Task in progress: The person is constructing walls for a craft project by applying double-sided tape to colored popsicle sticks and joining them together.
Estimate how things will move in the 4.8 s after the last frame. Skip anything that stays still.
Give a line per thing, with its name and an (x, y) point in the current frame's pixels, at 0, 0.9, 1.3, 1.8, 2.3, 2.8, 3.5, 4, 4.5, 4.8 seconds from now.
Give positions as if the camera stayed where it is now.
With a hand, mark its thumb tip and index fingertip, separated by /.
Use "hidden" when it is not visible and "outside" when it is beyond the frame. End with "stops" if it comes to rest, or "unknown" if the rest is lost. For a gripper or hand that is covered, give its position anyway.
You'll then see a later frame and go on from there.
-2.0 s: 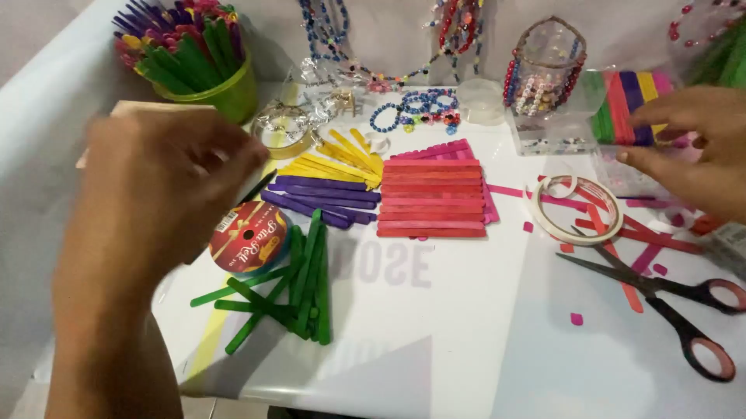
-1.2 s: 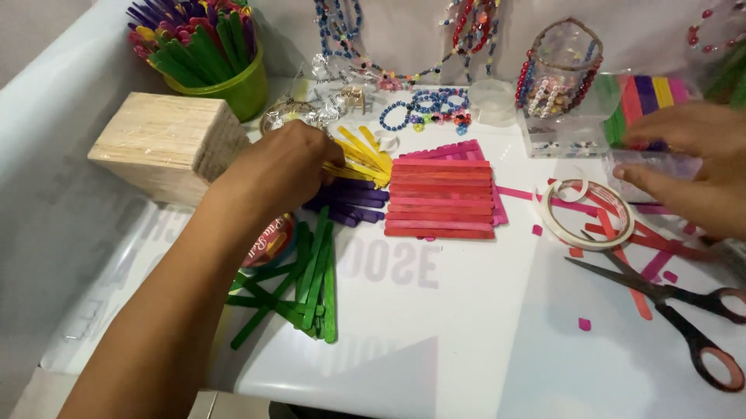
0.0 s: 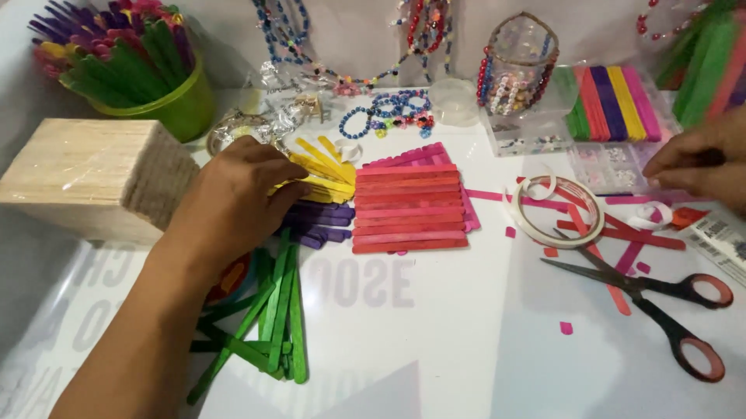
white double-sided tape roll: (558, 212) (558, 212) (558, 212) (540, 214) (531, 210) (528, 207) (524, 204) (509, 196) stops
magenta popsicle stick: (631, 254) (631, 254) (631, 254) (631, 254) (631, 254) (631, 254) (631, 254) (631, 254) (631, 254) (643, 234)
red popsicle stick: (624, 234) (624, 234) (633, 243) (622, 255) (610, 260) (611, 255) (607, 256) (602, 254) (601, 241) (601, 241)
left hand: (307, 188)/(306, 176) (311, 192)/(306, 185) (313, 192)/(308, 187) (312, 193)/(307, 183) (316, 194)/(310, 185) (320, 195)/(313, 187) (321, 197)/(314, 187) (328, 197)/(320, 191) stops
right hand: (650, 180)/(642, 169) (633, 228)/(637, 234) (574, 250)/(627, 241) (594, 231)/(623, 240) (573, 246)/(619, 247) (576, 222)/(624, 231) (571, 235)/(587, 246) (557, 241)/(575, 246) (648, 234)/(623, 207) (644, 247)/(630, 234)

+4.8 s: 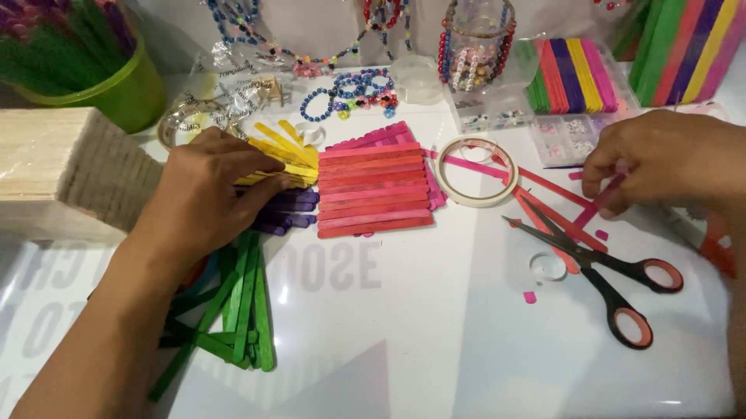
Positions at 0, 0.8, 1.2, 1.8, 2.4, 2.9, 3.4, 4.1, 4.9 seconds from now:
magenta popsicle stick: (599, 199) (627, 192) (385, 276) (331, 334) (371, 310) (360, 318) (358, 335) (361, 322) (367, 322)
pink popsicle stick: (578, 176) (578, 176) (578, 176) (578, 176) (613, 172) (533, 233) (402, 335) (382, 315) (382, 320)
left hand: (293, 182)/(281, 170) (294, 184)/(288, 176) (298, 187)/(290, 176) (345, 277)/(331, 271) (391, 295)/(348, 297) (386, 307)/(348, 296) (378, 312)/(341, 296) (393, 315)/(351, 304) (387, 339)/(359, 310)
right hand: (607, 215)/(595, 203) (676, 179)/(670, 186) (447, 282)/(443, 275) (436, 277)/(477, 273) (592, 180)/(594, 177) (605, 154)/(609, 157) (404, 281)/(412, 259) (400, 329)/(383, 285) (400, 341)/(383, 289)

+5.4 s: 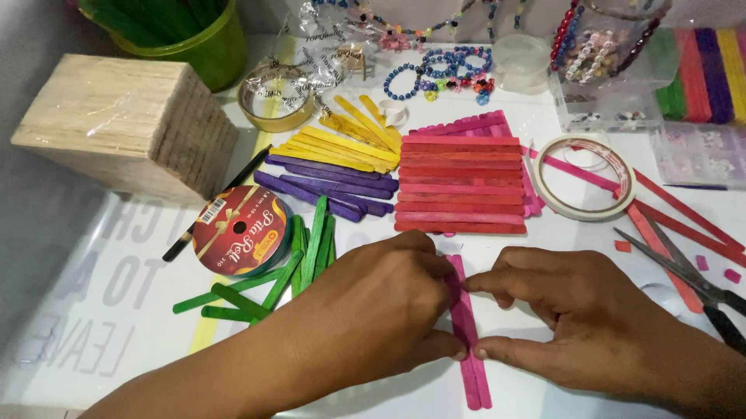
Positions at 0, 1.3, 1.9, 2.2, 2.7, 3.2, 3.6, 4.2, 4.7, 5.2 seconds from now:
small pink stick offcut: (635, 334) (635, 334) (635, 334) (635, 334) (635, 334) (634, 336) (606, 305) (562, 256) (553, 259) (511, 280)
left hand: (466, 351)/(427, 312) (475, 371)/(438, 312) (473, 370)/(435, 314) (475, 371)/(435, 314) (424, 218)/(396, 220) (437, 222)/(416, 212) (432, 231)/(423, 220) (439, 314)/(478, 291) (441, 314)/(478, 304) (459, 314)/(444, 302)
right hand: (477, 348)/(460, 292) (482, 344)/(471, 290) (483, 343)/(475, 294) (482, 343)/(476, 293) (613, 189)/(608, 153) (646, 344)/(654, 346) (641, 322)/(664, 334) (569, 263)/(569, 265) (567, 265)/(561, 267) (517, 281)/(517, 288)

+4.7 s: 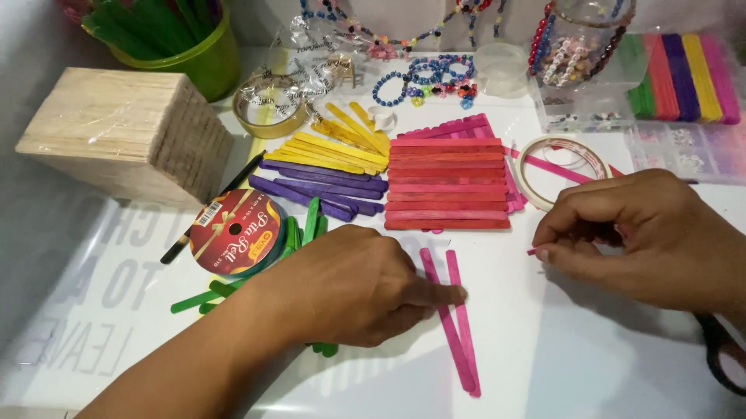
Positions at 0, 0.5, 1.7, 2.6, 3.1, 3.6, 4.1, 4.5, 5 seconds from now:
magenta popsicle stick: (446, 321) (443, 329) (467, 324) (464, 321) (464, 321) (464, 319) (465, 320) (472, 328) (472, 328)
pink popsicle stick: (464, 322) (463, 330) (475, 318) (474, 318) (475, 317) (476, 317) (476, 317) (484, 327) (484, 327)
small pink stick offcut: (532, 251) (493, 271) (484, 305) (491, 307) (494, 308) (495, 309) (504, 300) (509, 258) (495, 239)
left hand: (427, 306)/(462, 297) (443, 304)/(429, 294) (469, 318)/(436, 286) (467, 312)/(425, 287) (463, 377)/(483, 337) (463, 383)/(481, 340) (467, 357)/(475, 302) (477, 264)/(481, 237) (479, 242)/(473, 238)
right hand: (547, 257)/(541, 259) (499, 273)/(499, 279) (487, 305)/(491, 305) (494, 303)/(502, 311) (494, 306)/(494, 310) (495, 308)/(495, 310) (501, 298)/(508, 304) (512, 253)/(505, 257) (566, 222)/(545, 205)

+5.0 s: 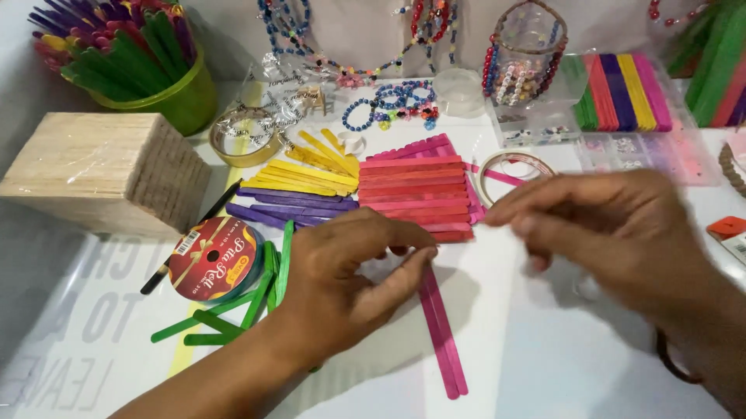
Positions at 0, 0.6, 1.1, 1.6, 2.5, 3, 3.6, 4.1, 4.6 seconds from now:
white double-sided tape roll: (516, 178) (516, 178) (516, 178) (528, 178) (549, 218) (565, 346) (571, 334) (604, 310) (551, 309)
small pink stick offcut: (435, 248) (380, 169) hidden hidden (467, 215) (529, 323) (507, 256) (501, 253) (511, 273)
left hand: (431, 252)/(427, 249) (368, 172)/(364, 175) (413, 170)/(412, 177) (428, 199)/(430, 203) (461, 220)/(461, 213) (525, 326)/(524, 321) (494, 259)/(498, 252) (492, 251)/(498, 255) (504, 269)/(513, 271)
right hand: (516, 229)/(497, 215) (624, 176)/(613, 162) (579, 216)/(569, 209) (541, 210)/(539, 202) (588, 255)/(578, 245) (557, 352)/(540, 318) (522, 286)/(534, 304) (548, 258)/(562, 272) (513, 265)/(531, 265)

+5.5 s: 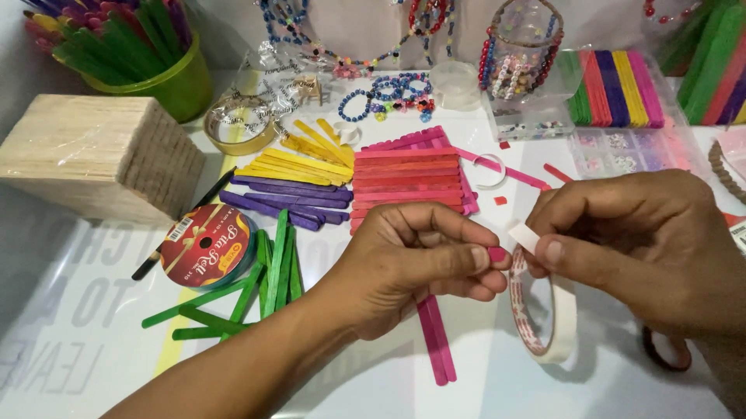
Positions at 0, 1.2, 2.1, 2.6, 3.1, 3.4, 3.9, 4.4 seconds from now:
white double-sided tape roll: (543, 303) (555, 272) (547, 323) (542, 329) (563, 326) (547, 314) (541, 309) (537, 300)
small pink stick offcut: (497, 254) (500, 259) (519, 278) (510, 273) (504, 277) (494, 284) (489, 284) (498, 272)
left hand: (482, 259)/(491, 243) (486, 267)/(491, 257) (505, 289)/(523, 254) (502, 286)/(508, 257) (503, 294)/(505, 260) (495, 295)/(499, 276) (486, 288)/(493, 271) (484, 282)/(489, 261)
right hand: (535, 246)/(539, 262) (503, 262)/(535, 280) (524, 285)/(545, 301) (516, 284)/(535, 300) (510, 283)/(540, 301) (497, 277)/(521, 286) (492, 277)/(526, 270) (505, 259)/(531, 241)

